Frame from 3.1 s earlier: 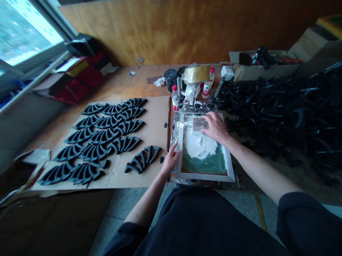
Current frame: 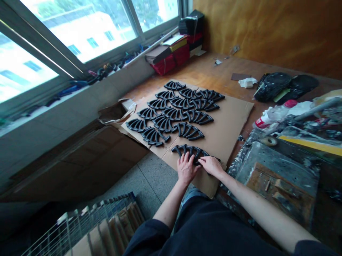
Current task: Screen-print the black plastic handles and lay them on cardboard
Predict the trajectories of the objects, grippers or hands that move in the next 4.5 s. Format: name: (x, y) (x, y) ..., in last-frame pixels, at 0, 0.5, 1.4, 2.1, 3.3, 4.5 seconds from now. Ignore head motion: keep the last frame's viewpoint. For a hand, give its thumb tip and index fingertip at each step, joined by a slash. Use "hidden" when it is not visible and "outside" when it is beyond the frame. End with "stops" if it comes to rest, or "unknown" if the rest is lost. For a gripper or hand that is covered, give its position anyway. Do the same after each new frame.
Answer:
aluminium screen-printing frame: (313, 141) (313, 141) (313, 141) (313, 141) (319, 205) (282, 195)
clear block squeegee: outside outside outside outside outside (323, 208)
bunch of nested black handles: (190, 153) (188, 151) (181, 145) stops
black plastic handle: (178, 151) (180, 142) (170, 138) hidden hidden hidden
left hand: (199, 165)/(194, 155) (186, 165)/(188, 156) (180, 157)/(180, 148) (195, 157)/(188, 146) (316, 180)/(302, 181) (255, 185)/(251, 174)
right hand: (201, 159)/(200, 161) (192, 168)/(190, 162) (184, 163)/(185, 153) (296, 191)/(283, 182) (333, 208)/(321, 195) (295, 200)/(289, 190)

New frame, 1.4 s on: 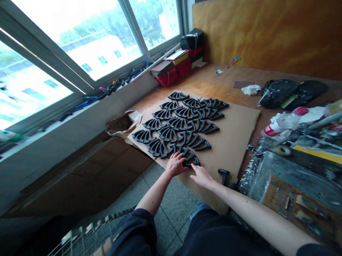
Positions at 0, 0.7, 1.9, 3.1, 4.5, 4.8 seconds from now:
aluminium screen-printing frame: (320, 149) (320, 149) outside (319, 222) outside outside
black plastic handle: hidden (329, 211) hidden hidden hidden (240, 195)
black plastic handle: hidden hidden hidden hidden outside (302, 209)
left hand: (187, 169)/(186, 159) (203, 169)/(194, 157) outside/(329, 202) (273, 203)/(265, 188) unknown
right hand: (191, 176)/(191, 164) (322, 210)/(304, 199) outside (323, 222)/(313, 209) outside (312, 220)/(294, 203)

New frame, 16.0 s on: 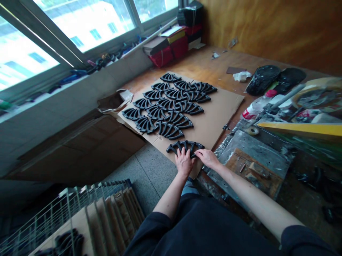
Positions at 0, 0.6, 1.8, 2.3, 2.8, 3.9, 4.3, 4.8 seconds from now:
aluminium screen-printing frame: (305, 132) (305, 132) (305, 132) (305, 132) (305, 132) (305, 132) (262, 182) (256, 178)
clear block squeegee: (321, 134) (321, 134) (321, 134) (321, 134) (321, 134) (321, 134) (321, 134) (263, 191)
black plastic handle: (191, 148) (196, 120) hidden hidden hidden hidden hidden hidden
black plastic handle: (185, 146) (191, 117) hidden hidden hidden hidden hidden hidden
black plastic handle: (179, 146) (185, 115) hidden hidden hidden hidden hidden hidden
black plastic handle: (172, 149) (179, 115) hidden hidden hidden hidden hidden hidden
black plastic handle: hidden hidden hidden hidden (320, 215) (256, 171) hidden hidden
left hand: (194, 158)/(189, 150) (196, 130)/(193, 123) unknown
right hand: (195, 152)/(195, 154) (200, 146)/(201, 143) unknown

